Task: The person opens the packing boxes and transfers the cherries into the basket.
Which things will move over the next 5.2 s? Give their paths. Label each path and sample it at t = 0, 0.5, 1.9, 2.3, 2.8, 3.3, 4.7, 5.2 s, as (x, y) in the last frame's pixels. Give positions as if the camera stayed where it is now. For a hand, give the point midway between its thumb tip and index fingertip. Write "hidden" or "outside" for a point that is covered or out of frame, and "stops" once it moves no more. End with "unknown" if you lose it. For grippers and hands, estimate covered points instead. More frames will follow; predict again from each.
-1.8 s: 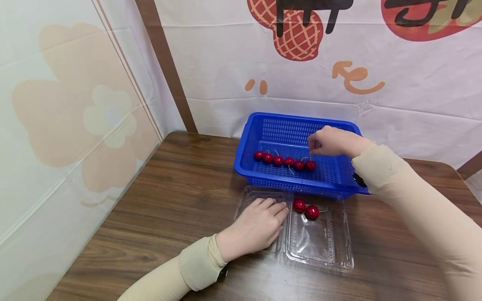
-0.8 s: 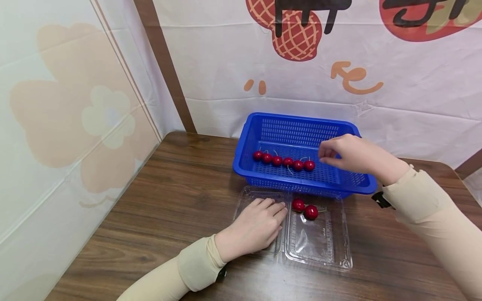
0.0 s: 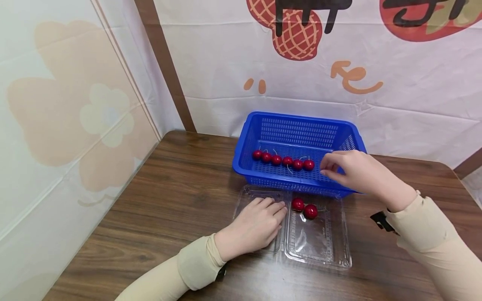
right hand: (312, 174) (312, 184) (306, 212) (303, 211) (301, 210) (298, 214) (299, 216) (302, 212)

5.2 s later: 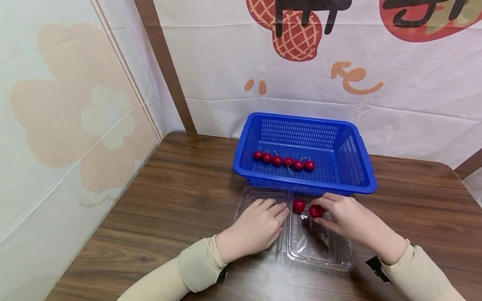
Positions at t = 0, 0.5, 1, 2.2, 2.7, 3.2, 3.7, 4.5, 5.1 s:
red cherry: (316, 212) (319, 203) (318, 194) (322, 165) (317, 157) (315, 152) stops
right hand: (303, 213) (306, 204) (304, 194) (308, 168) (305, 160) (304, 153) stops

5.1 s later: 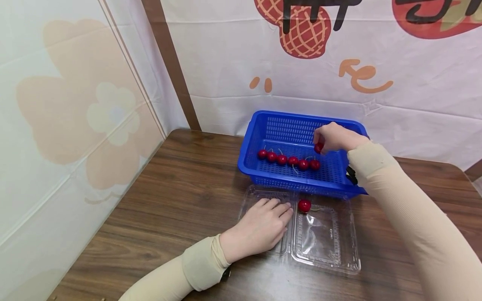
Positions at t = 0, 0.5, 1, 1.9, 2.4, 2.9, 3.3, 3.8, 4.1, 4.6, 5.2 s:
red cherry: (319, 148) (322, 152) (325, 158) (324, 165) stops
right hand: (309, 150) (312, 154) (316, 160) (315, 166) (315, 167) (314, 165) (315, 158) (314, 151) (314, 152) (316, 157) (315, 167)

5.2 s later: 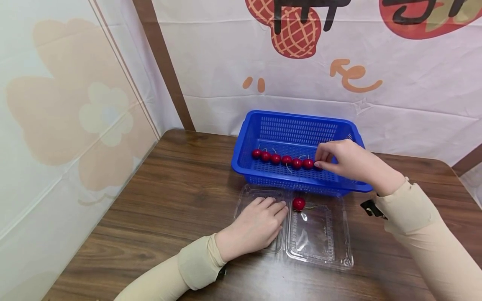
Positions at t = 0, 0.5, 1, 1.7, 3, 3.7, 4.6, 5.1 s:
right hand: (306, 165) (300, 180) (298, 192) (297, 204) (293, 205) (289, 209) (289, 214) (289, 214)

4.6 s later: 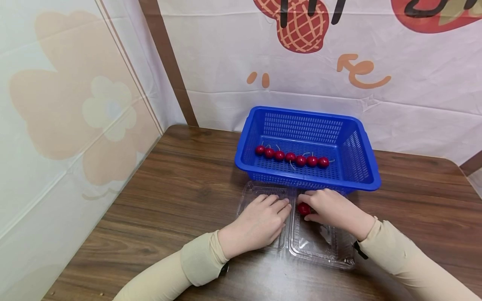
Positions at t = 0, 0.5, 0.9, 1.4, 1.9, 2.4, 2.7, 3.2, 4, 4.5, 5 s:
red cherry: (304, 209) (305, 209) (307, 211) (310, 209) (317, 206) (322, 203) (325, 200) (330, 193) (333, 177) (330, 168) (324, 158)
right hand: (292, 212) (293, 212) (294, 213) (298, 211) (304, 207) (308, 205) (311, 201) (315, 194) (319, 181) (316, 170) (310, 161)

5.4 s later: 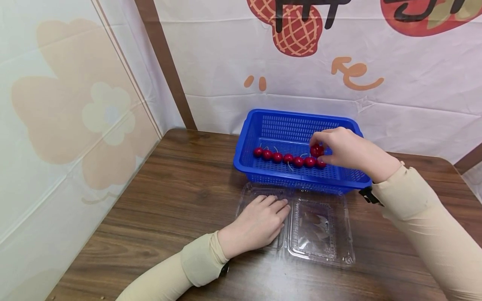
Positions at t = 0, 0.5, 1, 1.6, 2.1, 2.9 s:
red cherry: (317, 150) (314, 146) (314, 141) (318, 142) (323, 148) (329, 155)
right hand: (304, 155) (302, 149) (303, 144) (308, 145) (315, 149) (320, 157)

